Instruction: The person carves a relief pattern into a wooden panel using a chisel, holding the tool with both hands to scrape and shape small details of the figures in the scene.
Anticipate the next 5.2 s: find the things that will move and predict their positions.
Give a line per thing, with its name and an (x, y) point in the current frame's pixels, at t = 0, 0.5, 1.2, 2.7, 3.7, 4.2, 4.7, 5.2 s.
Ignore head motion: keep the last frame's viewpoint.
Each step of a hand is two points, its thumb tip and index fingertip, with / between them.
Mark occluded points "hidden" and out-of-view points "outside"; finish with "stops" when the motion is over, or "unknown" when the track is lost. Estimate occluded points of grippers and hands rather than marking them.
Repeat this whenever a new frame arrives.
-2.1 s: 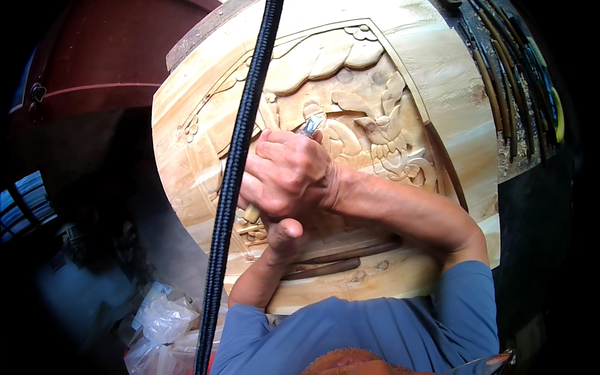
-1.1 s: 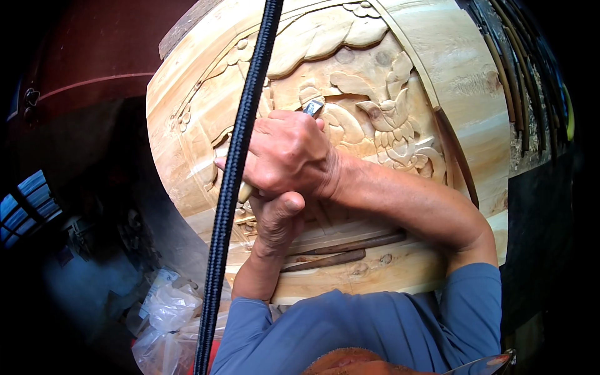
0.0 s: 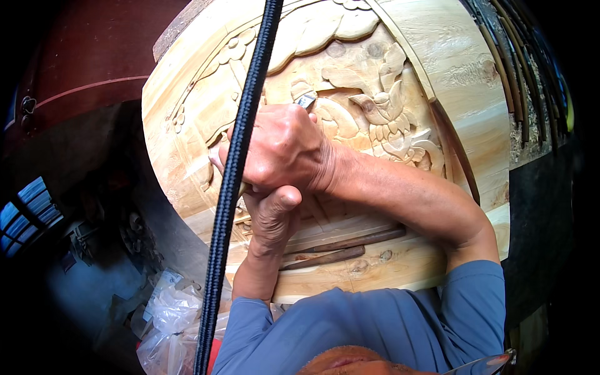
flat chisel with olive-yellow handle: (276, 145) (276, 143) (277, 141) (276, 141) (276, 141) (269, 150) (255, 149) (263, 146)
left hand: (295, 201)/(258, 120) (294, 199)/(259, 129) (290, 196)/(264, 121) (285, 198)/(264, 119) (284, 199)/(266, 115) (272, 211)/(270, 127) (264, 216)/(263, 117) (301, 207)/(231, 121)
right hand: (230, 156)/(245, 155) (234, 163)/(244, 159) (234, 159)/(246, 158) (234, 161)/(249, 158) (235, 162)/(244, 156) (234, 169)/(237, 163) (225, 176)/(235, 165) (210, 181)/(240, 165)

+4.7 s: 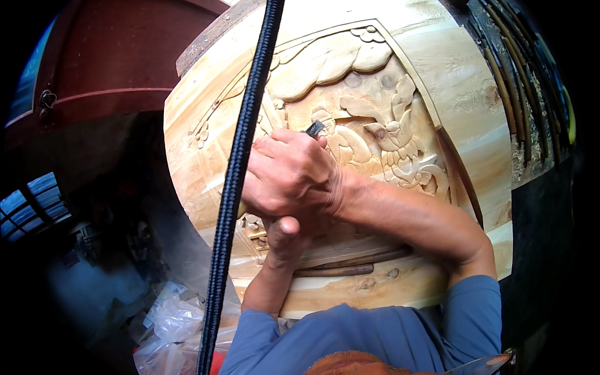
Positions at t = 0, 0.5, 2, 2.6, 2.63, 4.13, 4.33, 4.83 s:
flat chisel with olive-yellow handle: (277, 169) (286, 167) (292, 160) (286, 162) (286, 162) (437, 176) (431, 186) (417, 170)
left hand: (286, 229)/(284, 139) (320, 223)/(255, 141) (324, 199)/(260, 139) (317, 210)/(279, 148) (316, 210)/(279, 149) (379, 257)/(353, 255) (380, 255)/(354, 252) (383, 233)/(375, 211)
right hand: (248, 192)/(258, 182) (234, 196)/(263, 182) (246, 181)/(259, 170) (251, 186)/(260, 173) (251, 187)/(260, 173) (515, 154)/(439, 165) (510, 163)/(426, 171) (458, 158)/(409, 154)

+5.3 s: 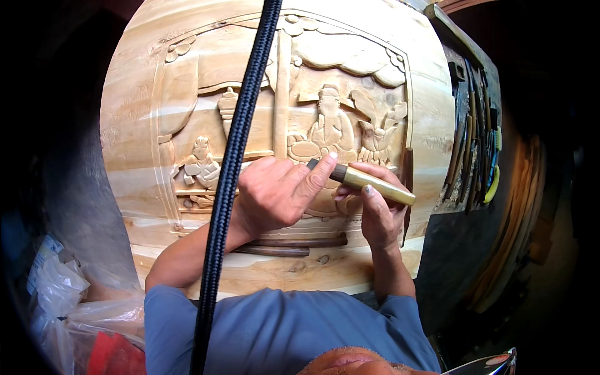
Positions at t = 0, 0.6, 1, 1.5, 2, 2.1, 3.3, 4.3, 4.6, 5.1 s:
flat chisel with olive-yellow handle: (363, 181) (371, 186) (363, 178) (356, 171) (355, 166) (361, 166) (354, 182) (375, 175) (370, 158) (367, 149)
left hand: (309, 174)/(332, 153) (320, 181)/(333, 159) (321, 172)/(334, 158) (322, 171)/(332, 160) (323, 169)/(336, 154) (328, 165)/(343, 150) (314, 169)/(346, 151) (336, 158)/(373, 137) (338, 148)/(372, 121) (340, 146)/(364, 115)
right hand: (363, 188)/(352, 166) (400, 190)/(357, 181) (383, 181)/(349, 172) (368, 164)/(347, 175) (353, 161)/(345, 155) (360, 162)/(350, 154) (352, 190)/(350, 166) (392, 191)/(372, 153) (375, 173)/(373, 142) (373, 158)/(370, 134)

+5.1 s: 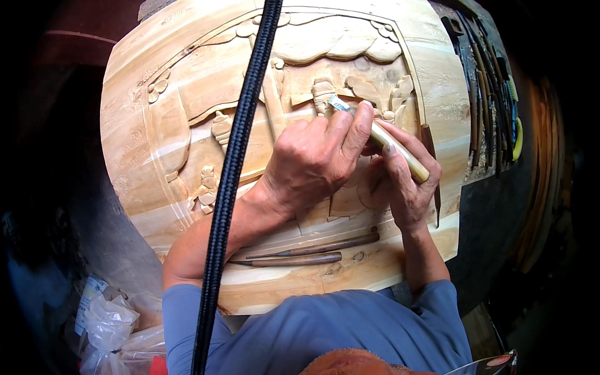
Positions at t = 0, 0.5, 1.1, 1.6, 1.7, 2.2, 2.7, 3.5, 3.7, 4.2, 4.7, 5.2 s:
flat chisel with olive-yellow handle: (380, 137) (382, 137) (359, 49) (334, 53) (335, 51) hidden hidden hidden hidden hidden (393, 50) (402, 41)
left hand: (351, 139)/(367, 101) (346, 136)/(367, 103) (318, 80)/(312, 66) (303, 73)/(307, 79) (306, 72)/(307, 77) (307, 72)/(307, 73) (309, 77)/(308, 74) (316, 78)/(313, 68) (319, 79)/(315, 68) (326, 80)/(323, 66) (307, 70)/(301, 48) (290, 103)/(311, 96)
right hand: (388, 146)/(379, 120) (388, 149)/(383, 123) outside/(311, 17) outside/(325, 64) outside/(322, 65) outside/(324, 68) outside/(329, 75) outside/(341, 70) outside/(349, 67) outside/(373, 63) outside/(407, 54) (483, 3)/(409, 51)

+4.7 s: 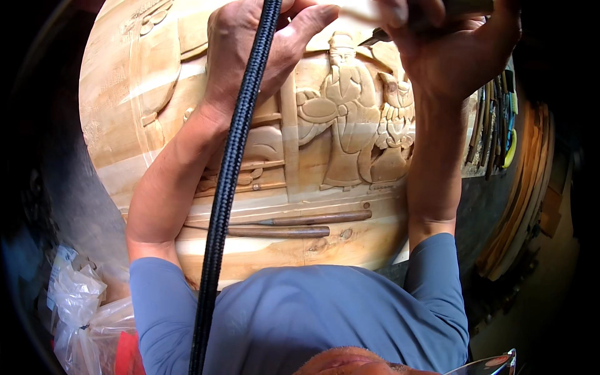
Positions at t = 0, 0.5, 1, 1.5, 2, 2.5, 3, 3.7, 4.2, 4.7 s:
flat chisel with olive-yellow handle: (431, 19) (441, 15) (423, 29) (416, 26) (418, 30) (421, 31) (426, 34) (431, 32) (484, 59) (508, 75)
left hand: (334, 16)/outside (301, 52)/(326, 50) (308, 37)/outside (304, 38)/outside (307, 40)/outside (308, 42)/outside (310, 50)/(360, 1) (294, 27)/outside (299, 38)/(349, 15) (268, 35)/(313, 11)

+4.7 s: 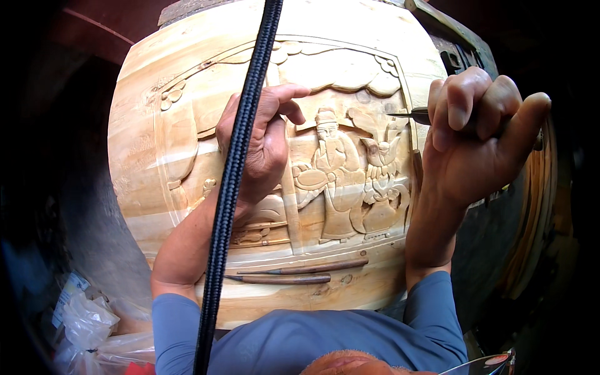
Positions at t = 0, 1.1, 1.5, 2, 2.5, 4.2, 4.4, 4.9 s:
flat chisel with olive-yellow handle: (464, 123) (419, 110) (371, 103) (369, 98) (389, 93) (367, 183) (360, 182) (356, 181)
left hand: (266, 117)/(300, 92) (345, 208)/(371, 200) (357, 216)/(369, 205) (356, 215)/(369, 203) (354, 216)/(367, 204) (352, 186)/(373, 144) (350, 189)/(363, 146) (348, 180)/(352, 143)
right hand: (547, 109)/(487, 137) (485, 74)/(432, 72) (437, 40)/(405, 87) (416, 33)/(394, 78) (455, 46)/(420, 77) (365, 202)/(363, 183) (358, 201)/(353, 185) (357, 197)/(353, 177)

